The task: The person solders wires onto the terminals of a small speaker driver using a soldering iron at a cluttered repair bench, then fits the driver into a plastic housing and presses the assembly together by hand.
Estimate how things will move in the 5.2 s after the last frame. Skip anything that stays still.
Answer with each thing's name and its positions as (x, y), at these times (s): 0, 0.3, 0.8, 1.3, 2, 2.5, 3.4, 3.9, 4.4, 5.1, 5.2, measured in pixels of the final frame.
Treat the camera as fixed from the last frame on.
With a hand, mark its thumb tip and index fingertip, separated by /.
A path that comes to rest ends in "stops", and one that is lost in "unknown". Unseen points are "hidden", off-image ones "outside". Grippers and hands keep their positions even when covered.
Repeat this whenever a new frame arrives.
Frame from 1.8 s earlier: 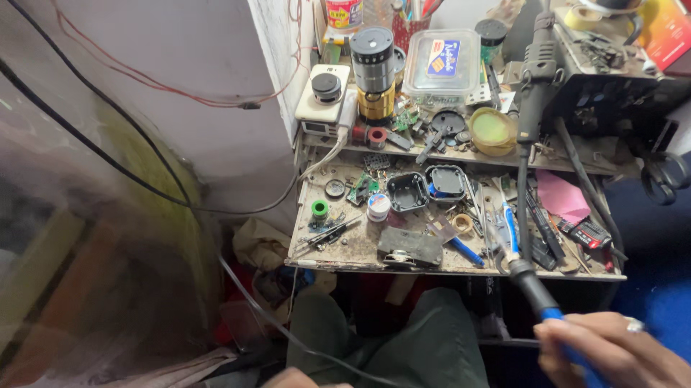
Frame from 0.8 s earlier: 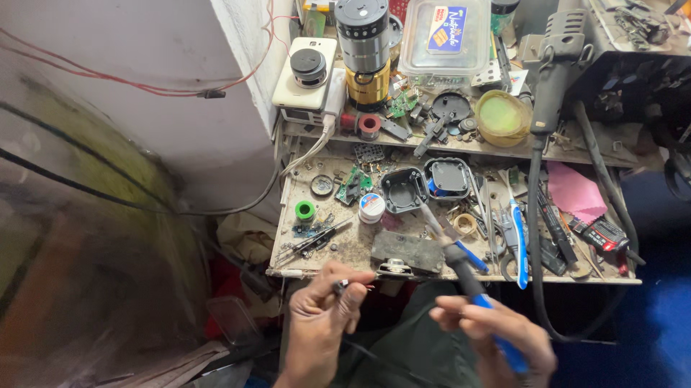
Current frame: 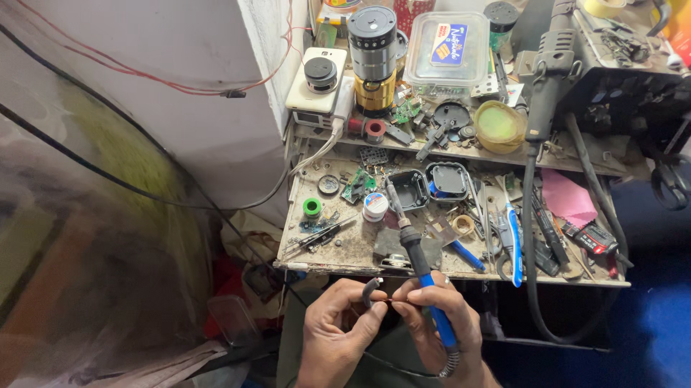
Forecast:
blue-handled soldering iron: (425, 280) (425, 278) (479, 275) (539, 306) (524, 299) (506, 303) (497, 311) stops
short black cable with metal plug and wire ends: (369, 290) (365, 287) (353, 262) (370, 263) (374, 273) (374, 274) (378, 275) stops
left hand: (382, 307)/(381, 296) (379, 302)/(382, 297) (367, 271)/(369, 269) (380, 270)/(378, 263) (381, 274)/(380, 268) (381, 276)/(380, 268) stops
right hand: (396, 305)/(415, 292) (395, 302)/(415, 290) (476, 310)/(479, 279) (565, 313)/(542, 298) (508, 303)/(506, 283) (484, 301)/(481, 282) (479, 311)/(478, 292) (475, 312)/(472, 292) stops

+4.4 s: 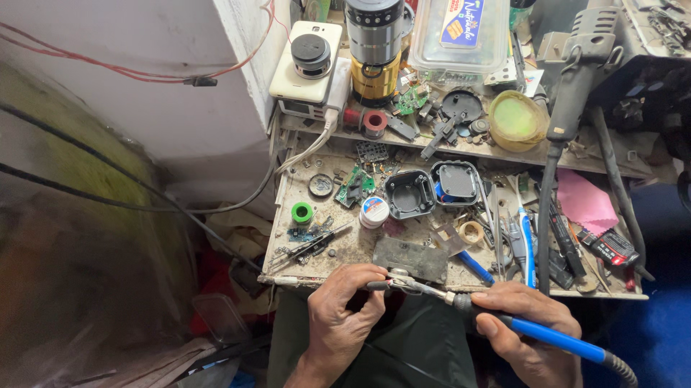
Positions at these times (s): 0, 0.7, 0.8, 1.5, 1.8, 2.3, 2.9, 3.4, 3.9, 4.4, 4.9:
right hand: (481, 322)/(482, 299) (476, 324)/(478, 302) (477, 324)/(478, 302) (476, 322)/(477, 301) (474, 329)/(470, 308) (473, 330)/(471, 311) (476, 328)/(474, 301) stops

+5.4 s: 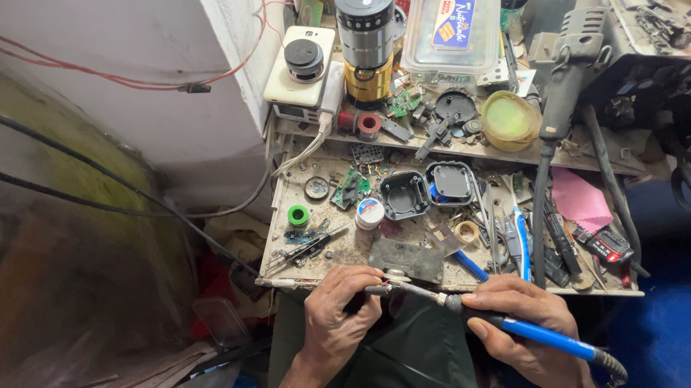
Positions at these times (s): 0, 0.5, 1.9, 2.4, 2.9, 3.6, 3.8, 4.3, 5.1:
blue-handled soldering iron: (500, 321) (499, 321) (519, 321) (516, 316) (441, 299) (436, 304) stops
short black cable with metal plug and wire ends: (375, 290) (375, 290) (376, 289) (375, 289) (374, 288) (362, 293) (362, 296) (356, 299) (364, 313)
left hand: (376, 292)/(377, 280) (377, 292)/(376, 281) (378, 290)/(379, 281) (379, 290)/(380, 281) (379, 289)/(377, 281) (378, 291)/(372, 274) (379, 295)/(372, 273) (374, 288)/(371, 276) (382, 307)/(381, 293)
right hand: (474, 327)/(470, 301) (473, 326)/(468, 300) (492, 325)/(489, 297) (501, 328)/(494, 295) (410, 300)/(421, 283) (407, 293)/(414, 282) (408, 293)/(414, 281) (406, 293)/(414, 282) (404, 303)/(415, 291)

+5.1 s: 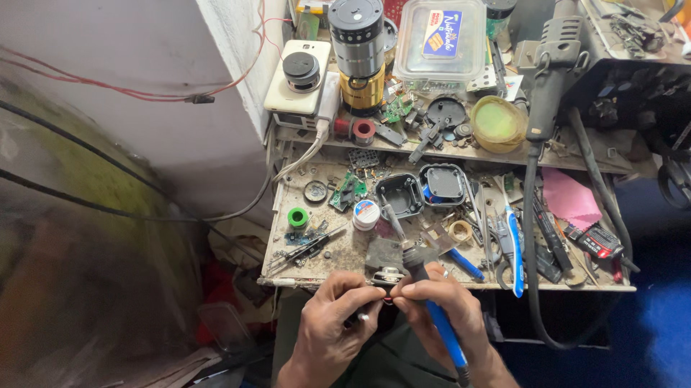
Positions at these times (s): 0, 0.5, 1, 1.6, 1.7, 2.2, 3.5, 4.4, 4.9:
blue-handled soldering iron: (429, 299) (439, 293) (500, 314) (503, 309) (506, 311) (437, 255) (381, 240) (522, 276) (504, 292)
short black cable with metal plug and wire ends: (361, 311) (348, 312) (349, 299) (356, 301) (355, 301) (300, 302) (313, 301) (355, 296) (355, 299)
left hand: (378, 306)/(377, 291) (371, 308)/(368, 302) (368, 290)/(363, 280) (375, 290)/(369, 281) (373, 290)/(368, 281) (320, 283)/(312, 277) (330, 285)/(323, 278) (372, 287)/(368, 278) (373, 291)/(369, 280)
right hand: (399, 301)/(409, 288) (409, 305)/(427, 283) (493, 322)/(492, 268) (487, 309)/(479, 281) (488, 307)/(482, 280) (411, 257)/(406, 232) (362, 245)/(351, 222) (501, 270)/(489, 256) (483, 288)/(475, 277)

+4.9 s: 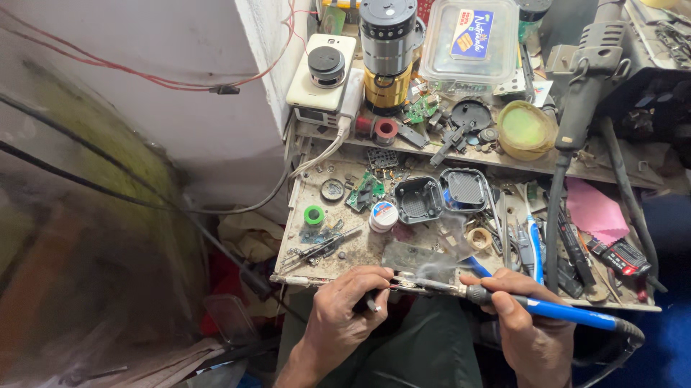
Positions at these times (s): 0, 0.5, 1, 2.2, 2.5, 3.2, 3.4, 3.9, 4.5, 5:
blue-handled soldering iron: (521, 304) (522, 306) (518, 307) (523, 311) (523, 311) (524, 312) (524, 313) (527, 314) stops

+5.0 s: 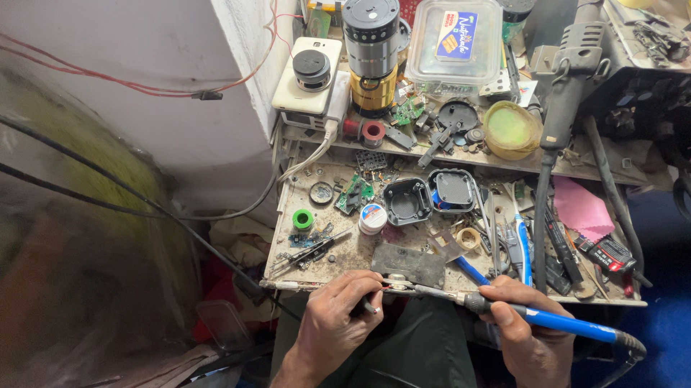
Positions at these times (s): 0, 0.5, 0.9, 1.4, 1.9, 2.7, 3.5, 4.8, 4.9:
blue-handled soldering iron: (521, 314) (522, 312) (515, 313) (503, 314) (507, 314) (441, 311) stops
right hand: (496, 308)/(489, 291) (497, 307)/(491, 291) (489, 306)/(482, 291) (475, 309)/(468, 293) (480, 308)/(473, 292) (410, 303)/(420, 286) stops

